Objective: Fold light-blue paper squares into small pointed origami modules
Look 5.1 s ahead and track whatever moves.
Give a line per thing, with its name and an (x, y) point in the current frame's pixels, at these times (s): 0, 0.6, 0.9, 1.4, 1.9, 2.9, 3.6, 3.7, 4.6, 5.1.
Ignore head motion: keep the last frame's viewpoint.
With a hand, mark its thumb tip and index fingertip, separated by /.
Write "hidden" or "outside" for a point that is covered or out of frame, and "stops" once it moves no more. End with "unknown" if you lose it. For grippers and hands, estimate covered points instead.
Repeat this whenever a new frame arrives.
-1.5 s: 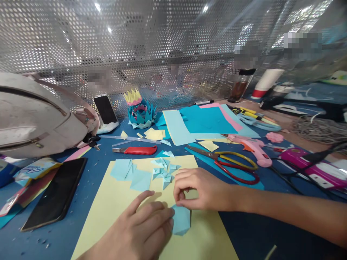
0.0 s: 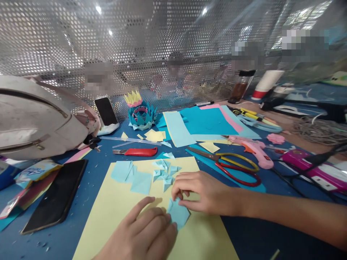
light-blue paper square: (178, 213) (183, 227) (181, 224) (182, 225) (181, 224) (180, 224) (180, 227) (180, 227) (180, 230) (182, 226)
left hand: (169, 229)/(175, 225) (160, 231)/(176, 226) (164, 226)/(175, 222) (167, 228)/(171, 221) (163, 230)/(169, 224) (161, 231)/(168, 225) (162, 234)/(168, 231) (162, 234)/(169, 233) (162, 231)/(170, 229) (164, 226)/(171, 221)
right hand: (177, 202)/(175, 201) (178, 216)/(183, 221) (179, 216)/(180, 216) (183, 220)/(177, 214) (183, 217)/(178, 213) (177, 211)/(178, 209) (177, 211)/(180, 209) (178, 211)/(177, 209) (181, 237)/(168, 220) (183, 222)/(182, 219)

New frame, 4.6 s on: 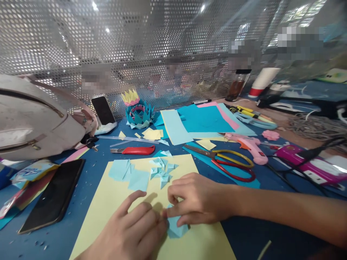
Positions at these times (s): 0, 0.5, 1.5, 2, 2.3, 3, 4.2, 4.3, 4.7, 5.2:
light-blue paper square: (176, 225) (178, 221) (179, 222) (182, 222) (182, 222) (179, 223) (179, 236) (179, 236) (172, 214) (172, 208)
left hand: (157, 226)/(166, 224) (160, 222)/(167, 217) (166, 230)/(171, 219) unknown
right hand: (176, 231)/(164, 216) (178, 218)/(178, 215) (182, 215)/(182, 215) (182, 215)/(184, 214) (181, 210)/(179, 212) (174, 212)/(182, 211) (172, 239)/(175, 218) (173, 236)/(177, 217) (173, 212)/(187, 209) (176, 196)/(173, 204)

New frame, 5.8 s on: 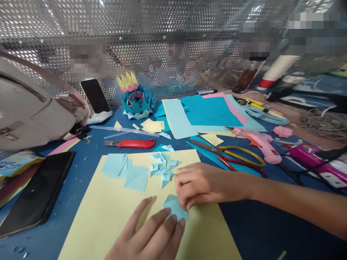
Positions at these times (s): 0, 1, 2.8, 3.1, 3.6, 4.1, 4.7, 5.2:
light-blue paper square: (175, 207) (175, 208) (180, 216) (180, 216) (179, 216) (180, 216) (181, 216) (178, 214)
left hand: (174, 238)/(181, 223) (176, 236)/(186, 220) outside/(201, 246) outside/(201, 248) outside/(196, 241) (183, 256)/(189, 239) outside/(188, 235) (165, 232)/(177, 217)
right hand: (185, 213)/(185, 211) (178, 213)/(180, 206) (175, 209)/(182, 200) (175, 201)/(181, 200) (179, 207)/(182, 210) (189, 213)/(181, 209) (189, 220)/(191, 208) (186, 216)/(183, 212)

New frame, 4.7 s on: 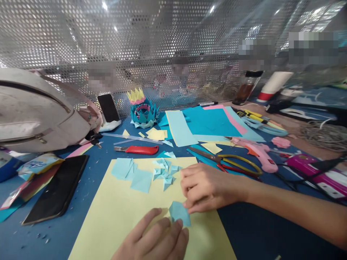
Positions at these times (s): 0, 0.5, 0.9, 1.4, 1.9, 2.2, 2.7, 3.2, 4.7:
left hand: (180, 250)/(186, 232) (166, 226)/(176, 215) (157, 218)/(173, 207) (160, 213)/(173, 205) (158, 214)/(172, 205) (157, 216)/(170, 209) (158, 222)/(171, 212) (150, 219)/(167, 213) (158, 222)/(173, 213)
right hand: (187, 217)/(189, 208) (184, 212)/(182, 211) (182, 212)/(182, 209) (181, 210)/(180, 207) (181, 210)/(175, 202) (181, 210)/(175, 201) (180, 208)/(176, 202) (180, 209)/(171, 199) (181, 215)/(172, 204)

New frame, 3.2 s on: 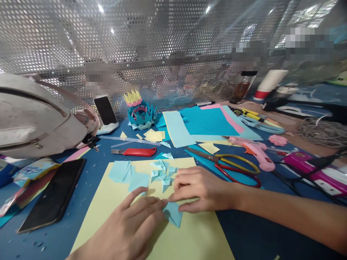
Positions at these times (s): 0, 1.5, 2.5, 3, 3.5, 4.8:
light-blue paper square: (173, 213) (176, 214) (175, 214) (176, 215) (175, 212) (176, 234)
left hand: (147, 222)/(164, 216) (155, 225)/(170, 215) (160, 226)/(172, 212) (163, 228)/(175, 216) (156, 216)/(170, 211) (169, 224)/(175, 194)
right hand: (177, 212)/(169, 201) (178, 218)/(170, 206) (178, 216)/(172, 202) (177, 216)/(170, 202) (179, 217)/(174, 206) (173, 215)/(180, 215)

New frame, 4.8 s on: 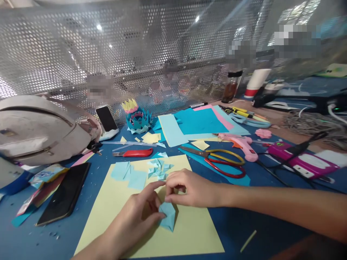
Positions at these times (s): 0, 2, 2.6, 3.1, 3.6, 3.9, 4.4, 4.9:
light-blue paper square: (167, 216) (163, 204) (164, 206) (165, 204) stops
right hand: (164, 200)/(171, 201) (166, 201)/(174, 199) (167, 200)/(178, 203) (170, 192)/(174, 202) (170, 196)/(174, 203) (170, 194)/(174, 202) stops

